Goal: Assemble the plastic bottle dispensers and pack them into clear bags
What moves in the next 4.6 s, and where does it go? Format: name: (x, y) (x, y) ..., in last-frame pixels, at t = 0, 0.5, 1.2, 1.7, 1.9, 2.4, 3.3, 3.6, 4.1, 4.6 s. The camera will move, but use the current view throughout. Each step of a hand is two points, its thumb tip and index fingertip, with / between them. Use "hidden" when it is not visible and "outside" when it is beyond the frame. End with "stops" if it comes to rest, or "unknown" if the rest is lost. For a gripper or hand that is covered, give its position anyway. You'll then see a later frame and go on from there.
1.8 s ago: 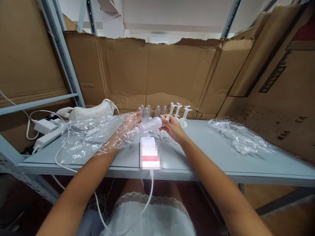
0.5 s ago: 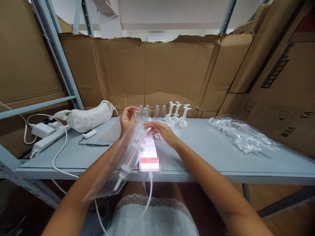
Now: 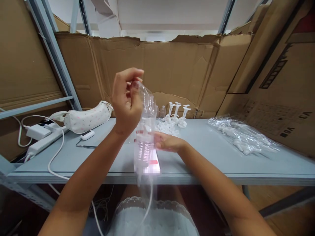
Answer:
clear plastic bag: (146, 143) (172, 143) (169, 110) (163, 114) (161, 118) (165, 127) (165, 129) (161, 137) stops
assembled clear dispenser with white plunger: (145, 151) (160, 135) (174, 120) (169, 120) (166, 123) (166, 129) (166, 132) (162, 133) (160, 134) (159, 134)
small white nozzle tip: hidden hidden hidden hidden hidden hidden (145, 125) (140, 115) (142, 116) hidden
left hand: (139, 82)/(142, 76) (138, 74)/(137, 65) (141, 117)/(141, 114) (153, 134)/(154, 131) (150, 132)/(151, 132) (148, 131)/(150, 132) (144, 126)/(146, 126) (138, 115)/(141, 115) (140, 117)/(143, 116) (143, 122)/(145, 120)

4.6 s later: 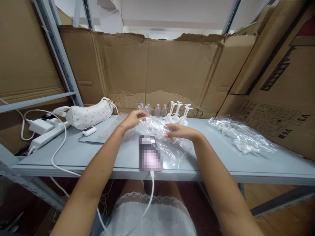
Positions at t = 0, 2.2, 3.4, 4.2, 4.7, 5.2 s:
clear plastic bag: (162, 136) (154, 119) (157, 131) (156, 129) (158, 123) (158, 124)
small white nozzle tip: hidden hidden (139, 109) (139, 121) hidden hidden
left hand: (145, 119)/(147, 117) (147, 124)/(148, 122) (139, 109)/(138, 108) (138, 112)/(134, 104) (148, 112)/(150, 112) (144, 106)/(149, 106)
right hand: (164, 136)/(164, 135) (161, 122)/(156, 119) (161, 130)/(162, 130) (162, 130)/(161, 130) (162, 125)/(161, 119) (162, 129)/(160, 127)

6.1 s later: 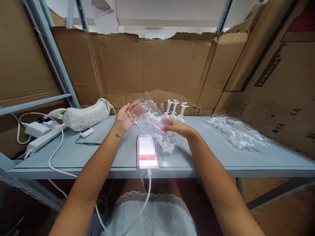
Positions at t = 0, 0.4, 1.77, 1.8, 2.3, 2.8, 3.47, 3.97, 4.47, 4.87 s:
clear plastic bag: (155, 125) (157, 116) (167, 110) (167, 110) (157, 126) (155, 127) (157, 128) (156, 121) (157, 124) (159, 137)
assembled clear dispenser with white plunger: (159, 128) (164, 120) (170, 115) (170, 115) (160, 127) (158, 128) (159, 128) (160, 124) (161, 128) (163, 139)
small white nozzle tip: hidden hidden hidden hidden (135, 103) (136, 107) (139, 113) hidden hidden hidden
left hand: (131, 104)/(139, 102) (123, 104)/(129, 104) (161, 136)/(159, 135) (160, 135)/(158, 135) (135, 105)/(133, 107) (135, 107)/(135, 109) (136, 109)/(136, 114) (139, 107)/(136, 106) (152, 126)/(154, 116) (152, 121)/(153, 118)
right hand: (160, 129)/(160, 128) (165, 121)/(164, 120) (170, 110)/(170, 111) (170, 110)/(170, 112) (160, 126)/(161, 128) (159, 129)/(159, 130) (159, 129)/(159, 130) (160, 123)/(160, 124) unknown

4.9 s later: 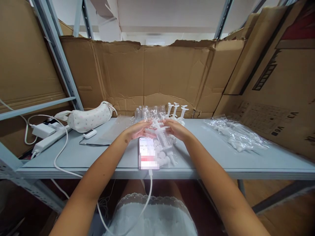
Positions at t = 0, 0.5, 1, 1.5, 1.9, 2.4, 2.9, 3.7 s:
clear plastic bag: (160, 139) (162, 146) (163, 148) (162, 147) (162, 146) (162, 145) (163, 148) (156, 136)
assembled clear dispenser with white plunger: (164, 140) (164, 144) (165, 146) (164, 145) (164, 145) (164, 143) (164, 146) (158, 136)
left hand: (154, 123)/(155, 120) (153, 122)/(156, 122) (151, 125)/(153, 118) (147, 119)/(150, 118) (147, 116)/(150, 121) (149, 121)/(148, 118) (153, 119)/(155, 125) (145, 119)/(147, 122)
right hand: (162, 121)/(160, 122) (162, 119)/(163, 120) (162, 120)/(164, 121) (165, 120)/(162, 117) (169, 115)/(165, 120) (163, 123)/(163, 120) stops

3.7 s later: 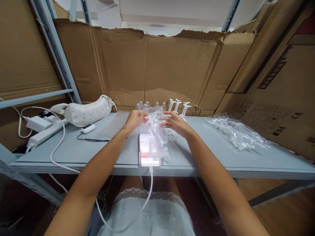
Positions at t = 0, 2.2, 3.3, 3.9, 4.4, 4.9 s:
clear plastic bag: (157, 133) (226, 121) hidden hidden hidden hidden
assembled clear dispenser with white plunger: (159, 133) (227, 124) hidden hidden hidden hidden
clear plastic bottle: hidden (138, 108) (138, 108) (141, 107) (147, 120) (147, 123)
left hand: (146, 115)/(148, 118) (147, 121)/(147, 122) (142, 112)/(138, 101) (144, 109)/(142, 102) (149, 125)/(152, 115) (149, 127)/(153, 118)
right hand: (164, 118)/(162, 114) (224, 124)/(237, 123) (167, 112)/(167, 107) (172, 123)/(174, 122) (163, 114)/(163, 114) (161, 116)/(160, 118)

